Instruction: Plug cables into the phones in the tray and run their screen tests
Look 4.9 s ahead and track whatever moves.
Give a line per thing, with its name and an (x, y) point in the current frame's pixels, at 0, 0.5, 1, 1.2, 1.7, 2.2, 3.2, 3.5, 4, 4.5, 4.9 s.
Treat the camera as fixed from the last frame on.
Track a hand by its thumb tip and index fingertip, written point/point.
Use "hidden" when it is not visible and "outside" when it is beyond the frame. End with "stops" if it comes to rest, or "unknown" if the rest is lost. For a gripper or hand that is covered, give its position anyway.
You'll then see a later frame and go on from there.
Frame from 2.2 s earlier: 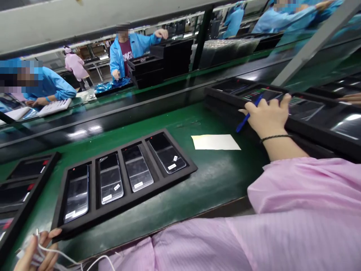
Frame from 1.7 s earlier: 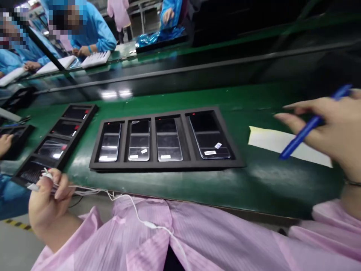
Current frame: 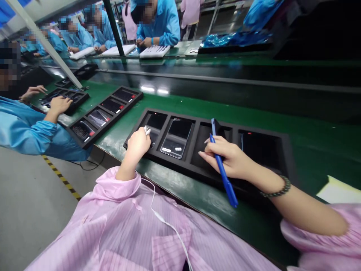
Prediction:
blue pen: (223, 171) (214, 165) (207, 173) (168, 171) (168, 146) (164, 147) (164, 149) (163, 150) (261, 142) (349, 128) (265, 156)
smartphone with white label: (155, 126) (152, 128) (142, 136) (139, 131) (139, 131) (142, 134) (146, 133) stops
smartphone with white label: (214, 139) (208, 154) stops
white charging cable: (147, 131) (136, 130) (115, 143) (120, 148) (118, 153) (129, 153) (128, 152) (130, 152) (128, 167) stops
white charging cable: hidden hidden hidden hidden hidden hidden hidden hidden (104, 164) (159, 171) (195, 190)
white earphone cable: (155, 212) (154, 210) (147, 206) (141, 207) (156, 198) (161, 196) (159, 194) (159, 197) (172, 188) (272, 219) (241, 217)
left hand: (145, 133)/(145, 134) (141, 132)/(135, 136) (128, 138)/(124, 145) (135, 146)/(131, 152) (130, 146)/(133, 152) (135, 148)/(131, 161) (137, 147)/(130, 159) (138, 145)/(133, 159) (106, 144)/(103, 143) (174, 176)/(170, 188) (218, 189)/(204, 198)
right hand: (199, 156)/(212, 163) (192, 159)/(189, 154) (183, 162)/(183, 157) (146, 172)/(147, 160) (153, 137)/(155, 141) (149, 139)/(147, 142) (149, 141)/(145, 142) (148, 142)/(146, 143) (208, 126)/(192, 132) (276, 122)/(250, 131) (234, 137)/(223, 140)

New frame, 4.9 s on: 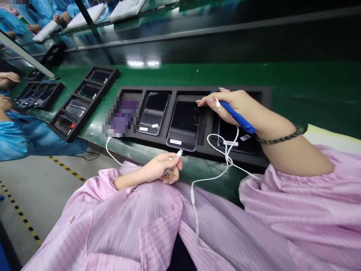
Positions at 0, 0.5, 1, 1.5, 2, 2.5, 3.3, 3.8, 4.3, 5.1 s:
blue pen: (236, 116) (224, 120) (228, 121) (251, 134) (250, 143) (236, 150) (216, 161) (218, 155) (211, 131) (213, 136)
white charging cable: (174, 162) (172, 162) (178, 164) (148, 165) stops
white earphone cable: (212, 178) (212, 179) (217, 177) (213, 183) (208, 179) (203, 176) (195, 171) (202, 171) stops
left hand: (185, 158)/(177, 168) (181, 152)/(176, 162) (190, 153)/(186, 165) (96, 143)/(107, 147) (110, 121)/(115, 126) (95, 129)/(108, 127) (96, 129)/(105, 135) (103, 123)/(109, 130) (98, 123)/(105, 132) (112, 118)/(115, 128)
right hand: (204, 102)/(197, 108) (201, 107)/(193, 112) (199, 112)/(193, 111) (203, 116)/(196, 123) (216, 117)/(208, 123) unknown

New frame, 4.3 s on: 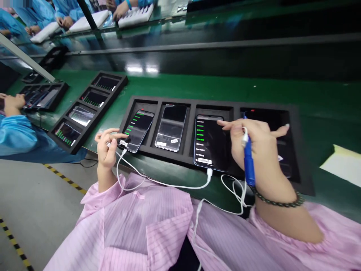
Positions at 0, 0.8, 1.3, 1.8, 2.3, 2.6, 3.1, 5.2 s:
blue pen: (248, 154) (246, 158) (232, 160) (232, 161) (240, 167) (247, 184) (243, 174) hidden
white earphone cable: (234, 197) (233, 196) (231, 199) (230, 200) (227, 200) (227, 199) (226, 198) hidden
left hand: (114, 138)/(119, 146) (130, 132)/(131, 142) (145, 130)/(140, 134) (146, 127)/(141, 128) (140, 125)/(127, 133) (118, 145)/(109, 159) (125, 134)/(120, 146) (122, 135)/(123, 148)
right hand: (235, 126)/(221, 132) (245, 137)/(235, 138) (231, 142)/(222, 147) (230, 142)/(221, 149) (239, 144)/(223, 145) (224, 151)/(215, 160) (231, 145)/(221, 154) unknown

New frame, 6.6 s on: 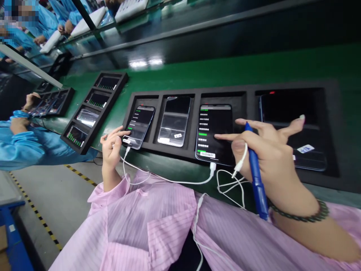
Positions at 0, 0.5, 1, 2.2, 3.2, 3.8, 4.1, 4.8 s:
blue pen: (256, 173) hidden hidden (280, 193) hidden (289, 202) (284, 201) (298, 204)
white charging cable: (124, 169) (124, 169) (124, 169) (132, 172) (135, 178) stops
white earphone cable: (232, 188) hidden hidden (236, 195) hidden (234, 190) (236, 191) (239, 192)
left hand: (119, 136)/(127, 144) (116, 138)/(121, 149) (117, 140)/(120, 151) (127, 146)/(131, 155) (132, 149)/(133, 159) (135, 147)/(135, 157) stops

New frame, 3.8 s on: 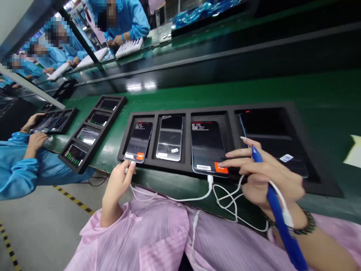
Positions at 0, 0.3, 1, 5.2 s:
blue pen: (278, 209) (272, 207) (284, 209) (357, 199)
white earphone cable: (230, 202) (231, 201) (234, 202) (289, 227)
right hand: (249, 177)/(233, 177) (250, 181)/(227, 178) (259, 178)/(235, 180) (323, 148)/(254, 167)

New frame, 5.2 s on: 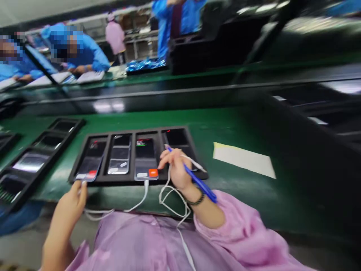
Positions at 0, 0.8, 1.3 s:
blue pen: (193, 175) (171, 167) (166, 177)
white earphone cable: (174, 199) (155, 197) (152, 188)
right hand: (178, 151)/(164, 167) (165, 157)/(164, 168) (156, 161)/(159, 170)

